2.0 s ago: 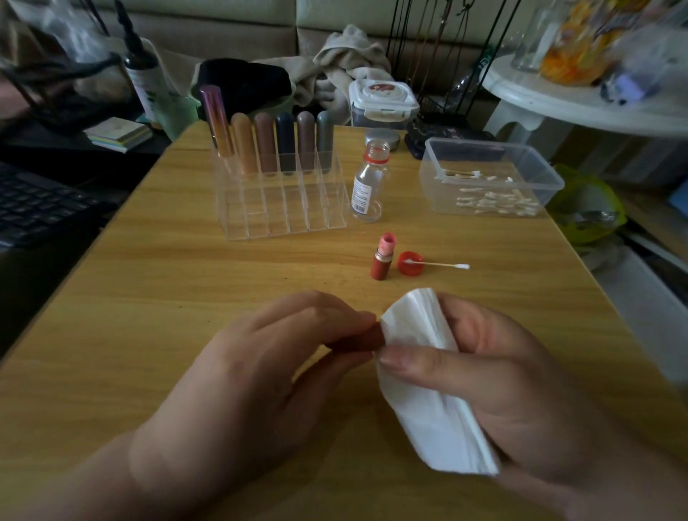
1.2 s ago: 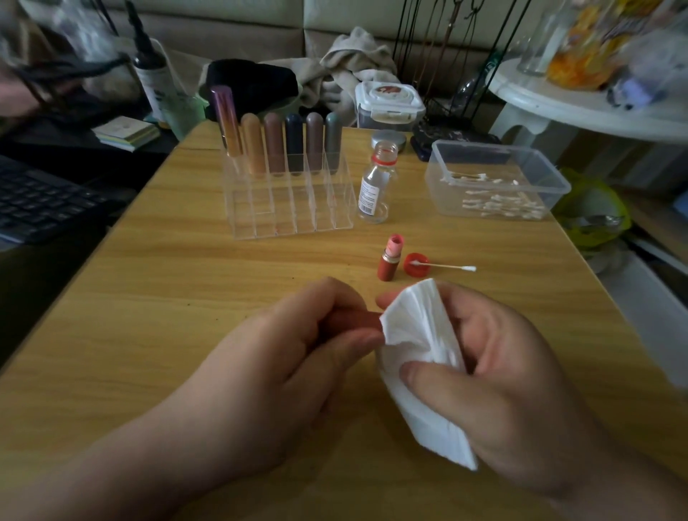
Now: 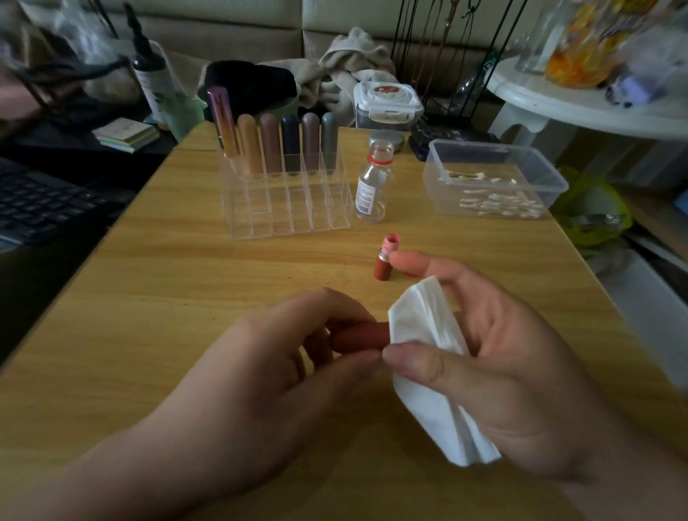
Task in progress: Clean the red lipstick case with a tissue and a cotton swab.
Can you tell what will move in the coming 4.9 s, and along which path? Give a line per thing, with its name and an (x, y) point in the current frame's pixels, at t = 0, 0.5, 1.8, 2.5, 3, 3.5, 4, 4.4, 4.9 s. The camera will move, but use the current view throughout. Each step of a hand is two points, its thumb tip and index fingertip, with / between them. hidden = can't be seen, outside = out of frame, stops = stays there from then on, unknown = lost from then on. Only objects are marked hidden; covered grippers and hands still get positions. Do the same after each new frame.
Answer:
red lipstick cap: (360, 337) (357, 313) (378, 343) (366, 336) (307, 277) (298, 283) (315, 300) stops
white folded tissue: (439, 381) (418, 358) (445, 358) (433, 358) (466, 347) (461, 347) (456, 343) (453, 346) (449, 347)
left hand: (376, 369)/(373, 338) (357, 314)/(365, 341) (371, 323)/(373, 341) (370, 321)/(370, 327) (313, 295)/(314, 271) (332, 292)/(329, 275) (379, 260)/(336, 180) (404, 275)/(377, 234) (392, 260)/(376, 241)
right hand: (387, 362)/(387, 255) (385, 345)/(384, 246) (399, 369)/(404, 259) (392, 353)/(389, 268) (425, 304)/(406, 286) (440, 290)/(412, 284) (432, 295)/(416, 298) (432, 296)/(418, 299) (429, 301)/(415, 305)

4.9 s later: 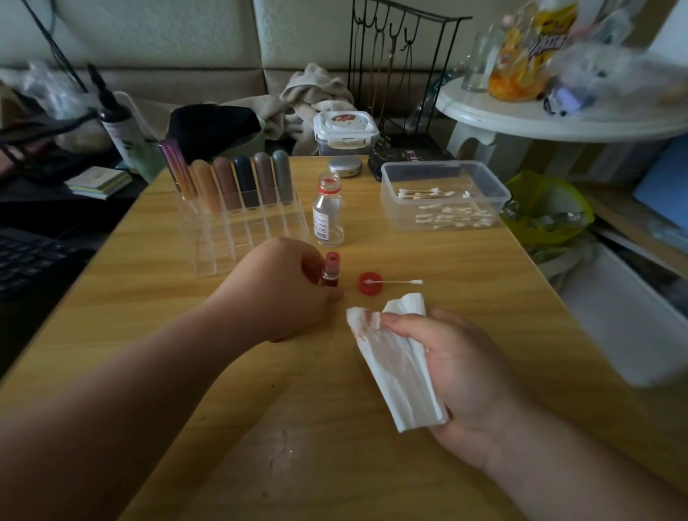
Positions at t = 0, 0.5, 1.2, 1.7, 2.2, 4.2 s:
red lipstick tube with pink sleeve: (330, 275) (303, 332) (281, 367) (302, 381) (284, 382) (311, 371)
white folded tissue: (397, 362) (369, 365) (302, 467) (302, 472) (295, 463) (297, 459)
left hand: (345, 283)/(331, 265) (326, 388)/(328, 379) (304, 417)/(307, 398) (326, 427)/(315, 393) (305, 430)/(309, 382) (332, 435)/(314, 406)
right hand: (373, 320)/(365, 325) (357, 336)/(357, 337) (307, 409)/(322, 394) (316, 410)/(317, 393) (318, 470)/(310, 386) (304, 387)/(304, 377)

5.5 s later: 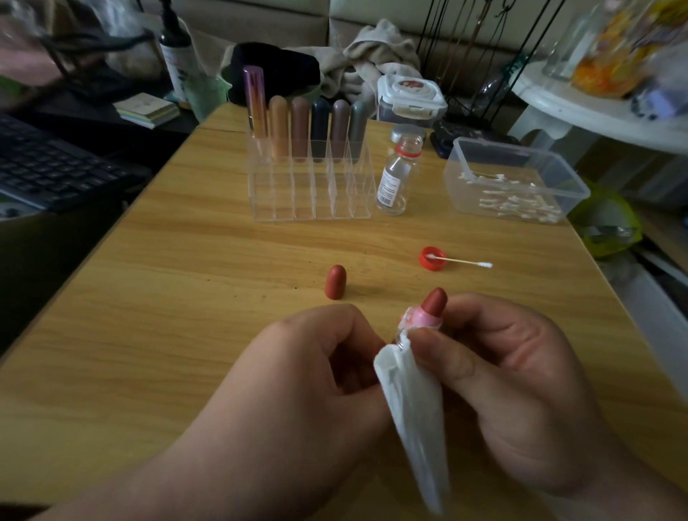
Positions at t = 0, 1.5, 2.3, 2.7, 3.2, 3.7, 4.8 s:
red lipstick tube with pink sleeve: (420, 320) (445, 355) (453, 339) (443, 354) (444, 354) (432, 357) (418, 363)
white folded tissue: (416, 408) (456, 410) (459, 399) (461, 403) (451, 407) (457, 405) (449, 413)
left hand: (431, 393)/(399, 368) (449, 404)/(438, 368) (435, 383)/(424, 363) (462, 405)/(420, 360) (439, 391)/(430, 355) (419, 361)/(414, 358) (437, 414)/(403, 352)
right hand: (423, 349)/(404, 338) (449, 384)/(451, 356) (449, 359)/(453, 346) (438, 373)/(450, 355) (446, 374)/(453, 357) (445, 371)/(450, 354) (432, 379)/(437, 357)

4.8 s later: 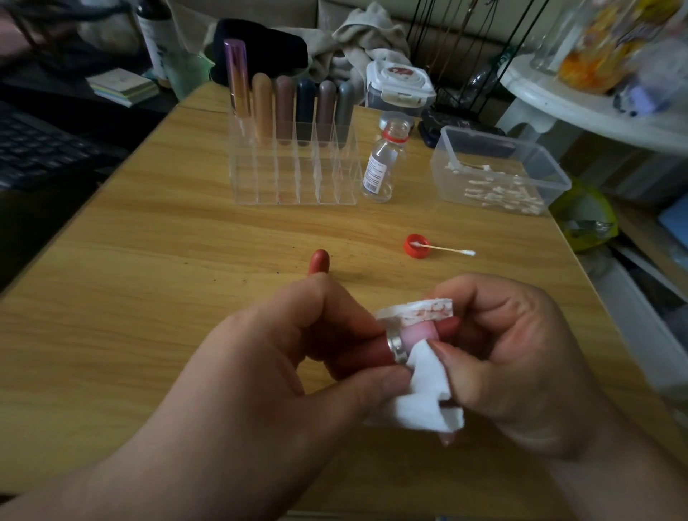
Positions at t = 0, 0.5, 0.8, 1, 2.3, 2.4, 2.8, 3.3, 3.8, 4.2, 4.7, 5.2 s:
red lipstick cap: (319, 264) (319, 264) (319, 264) (319, 264) (319, 264) (319, 264) (319, 264) (319, 264) (321, 258) (331, 255) (415, 376) (395, 345)
red lipstick tube with pink sleeve: (398, 344) (415, 342) (395, 334) (380, 323) (367, 292) (355, 277) (344, 269) (379, 280) (399, 247) stops
white folded tissue: (424, 385) (416, 380) (412, 377) (383, 371) (415, 366) stops
cotton swab: (443, 248) (443, 248) (443, 248) (443, 248) (443, 248) (443, 248) (443, 248) (443, 248) (443, 248) (443, 248) (443, 248) (445, 232)
left hand: (415, 393)/(384, 334) (416, 399)/(405, 333) (417, 370)/(400, 332) (389, 374)/(360, 337) (368, 327)/(370, 296) (355, 292)/(358, 290) (354, 334)/(360, 308) (388, 321)/(379, 300) (345, 257)/(343, 223) (336, 257)/(347, 219) (424, 378)/(439, 352) (385, 358)/(399, 330)

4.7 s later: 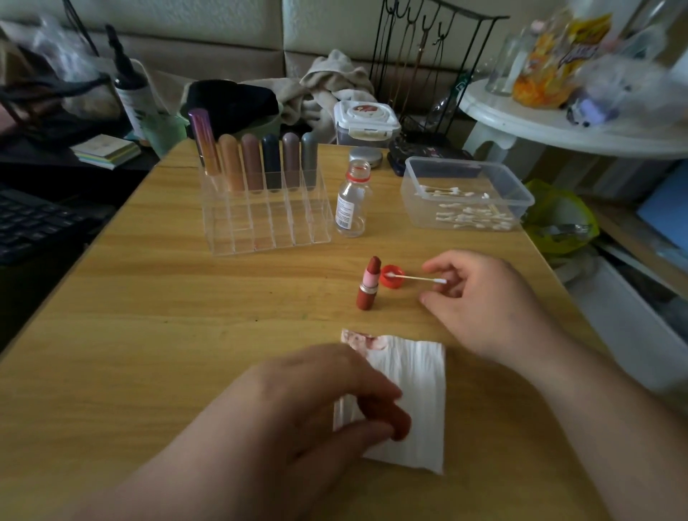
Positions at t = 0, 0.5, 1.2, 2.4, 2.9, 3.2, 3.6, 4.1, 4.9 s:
red lipstick cap: (387, 417) (369, 385) (327, 328) (329, 330) (339, 345) (346, 354) (337, 350) (343, 360) (348, 371)
cotton swab: (417, 278) (411, 265) (426, 259) (439, 243) (424, 331) (407, 346) (392, 360) (390, 362) (376, 390)
left hand: (396, 418)/(408, 390) (361, 399)/(371, 371) (317, 335)/(330, 341) (313, 328)/(341, 340) (327, 334)/(349, 352) (334, 344)/(359, 362) (330, 334)/(352, 353) (327, 351)/(353, 361) (333, 363)/(352, 367)
right hand: (419, 289)/(417, 263) (405, 260)/(403, 259) (423, 248)/(422, 268) (440, 239)/(435, 251) (443, 381)/(430, 358) unknown

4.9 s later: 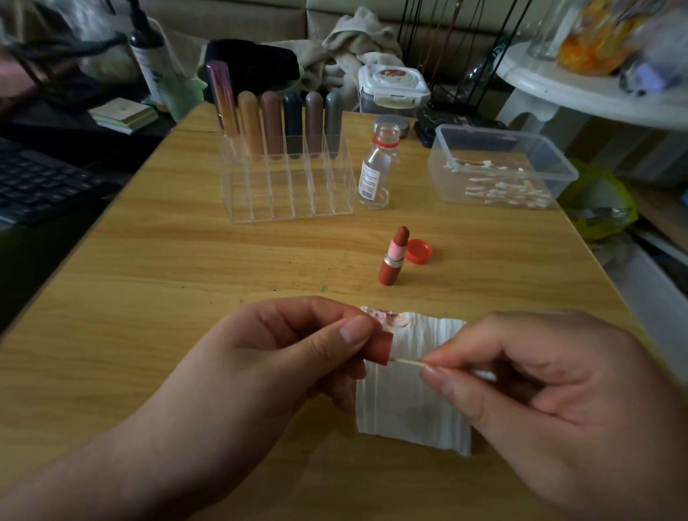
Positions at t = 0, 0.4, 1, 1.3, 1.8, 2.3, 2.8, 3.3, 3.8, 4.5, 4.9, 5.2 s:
red lipstick cap: (373, 345) (372, 341) (365, 337) (370, 340) (374, 347) (374, 352) (379, 357) (378, 356) (326, 288) (299, 265) hidden hidden
cotton swab: (419, 364) (416, 357) (422, 357) (430, 342) (433, 349) (427, 372) (419, 374) (417, 376) (474, 305) (485, 280) (562, 236) (621, 224)
left hand: (360, 335)/(378, 341) (357, 334)/(376, 339) (367, 362)/(378, 323) (382, 368)/(386, 332) (369, 368)/(384, 330) (378, 373)/(384, 333) (381, 374)/(390, 334) (379, 374)/(388, 335) (313, 286)/(333, 290) (336, 266)/(324, 248) (432, 281)/(389, 211) (423, 271)/(394, 235)
right hand: (426, 377)/(423, 383) (422, 367)/(420, 375) (431, 361)/(441, 392) (438, 351)/(441, 371) (440, 354)/(441, 381) (434, 381)/(440, 406) (421, 384)/(425, 404) (422, 390)/(421, 404) (484, 294)/(460, 334) (486, 284)/(491, 310) (571, 254)/(552, 257) (606, 240)/(620, 246)

